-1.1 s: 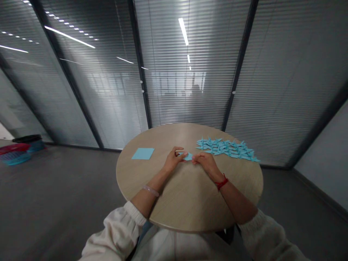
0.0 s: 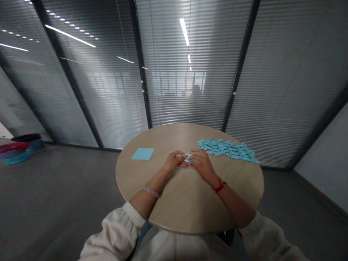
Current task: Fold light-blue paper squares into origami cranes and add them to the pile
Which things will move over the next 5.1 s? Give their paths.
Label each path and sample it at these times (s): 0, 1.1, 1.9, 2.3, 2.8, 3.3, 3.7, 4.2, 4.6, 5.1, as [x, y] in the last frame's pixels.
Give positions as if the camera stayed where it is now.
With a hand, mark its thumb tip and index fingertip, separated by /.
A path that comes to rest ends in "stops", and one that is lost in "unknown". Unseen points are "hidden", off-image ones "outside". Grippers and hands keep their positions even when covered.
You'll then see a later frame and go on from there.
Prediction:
left hand: [188, 156]/[185, 156] [190, 159]/[187, 156] [191, 161]/[188, 157] [191, 161]/[189, 159] [191, 162]/[188, 158] [191, 161]/[188, 158] [190, 160]/[187, 154] [189, 160]/[186, 153] [190, 162]/[189, 156] [192, 165]/[190, 163]
right hand: [189, 162]/[188, 160] [192, 159]/[192, 160] [193, 161]/[192, 161] [192, 160]/[195, 157] [192, 160]/[196, 157] [191, 162]/[194, 153] [193, 161]/[196, 152] [194, 162]/[196, 150] [193, 159]/[189, 155] [191, 159]/[188, 158]

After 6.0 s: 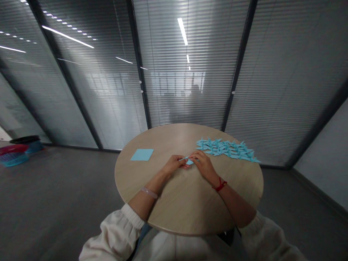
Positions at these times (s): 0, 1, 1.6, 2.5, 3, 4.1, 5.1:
left hand: [190, 160]/[190, 163] [187, 156]/[188, 160] [188, 157]/[187, 161] [188, 156]/[188, 161] [190, 158]/[191, 159] [189, 158]/[190, 156] [187, 158]/[188, 157]

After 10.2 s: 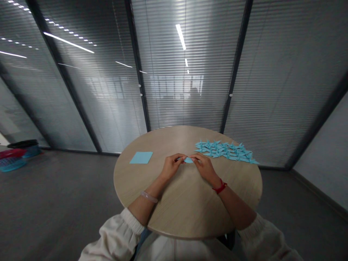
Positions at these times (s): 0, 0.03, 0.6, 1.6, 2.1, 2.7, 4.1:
left hand: [186, 157]/[187, 159] [186, 157]/[187, 159] [187, 159]/[188, 160] [188, 163]/[187, 158] [189, 164]/[188, 155] [187, 162]/[185, 151] [186, 160]/[187, 159]

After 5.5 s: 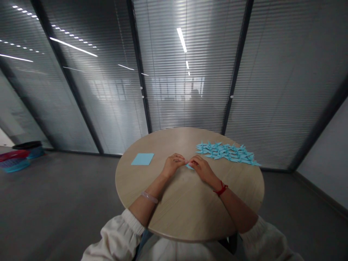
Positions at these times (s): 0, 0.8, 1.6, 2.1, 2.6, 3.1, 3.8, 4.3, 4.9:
right hand: [190, 163]/[189, 165] [192, 163]/[191, 165] [194, 160]/[192, 162] [192, 160]/[194, 155] [188, 165]/[190, 165] [192, 162]/[192, 162] [191, 163]/[190, 163] [191, 163]/[190, 165] [187, 167]/[188, 168]

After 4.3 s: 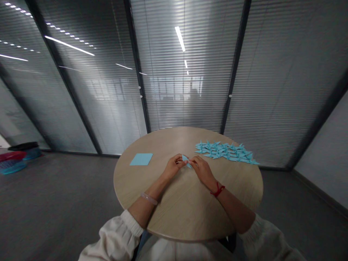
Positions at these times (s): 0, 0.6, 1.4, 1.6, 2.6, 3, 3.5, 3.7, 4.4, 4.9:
light-blue folded origami paper: [186, 160] [184, 161] [186, 164] [186, 164] [189, 157] [194, 162] [187, 175] [185, 169] [184, 171] [186, 169]
left hand: [189, 162]/[187, 161] [187, 160]/[186, 162] [189, 162]/[183, 167] [187, 161]/[183, 166] [184, 156]/[183, 160] [193, 168]/[192, 169] [193, 170]/[193, 174] [190, 164]/[189, 168] [188, 165]/[186, 170] [188, 164]/[188, 166]
right hand: [190, 162]/[189, 165] [186, 167]/[187, 168] [186, 168]/[187, 173] [186, 167]/[187, 173] [196, 155]/[196, 160] [197, 156]/[198, 160] [189, 165]/[191, 169] [189, 163]/[188, 160] [186, 173]/[184, 170] [186, 165]/[186, 167]

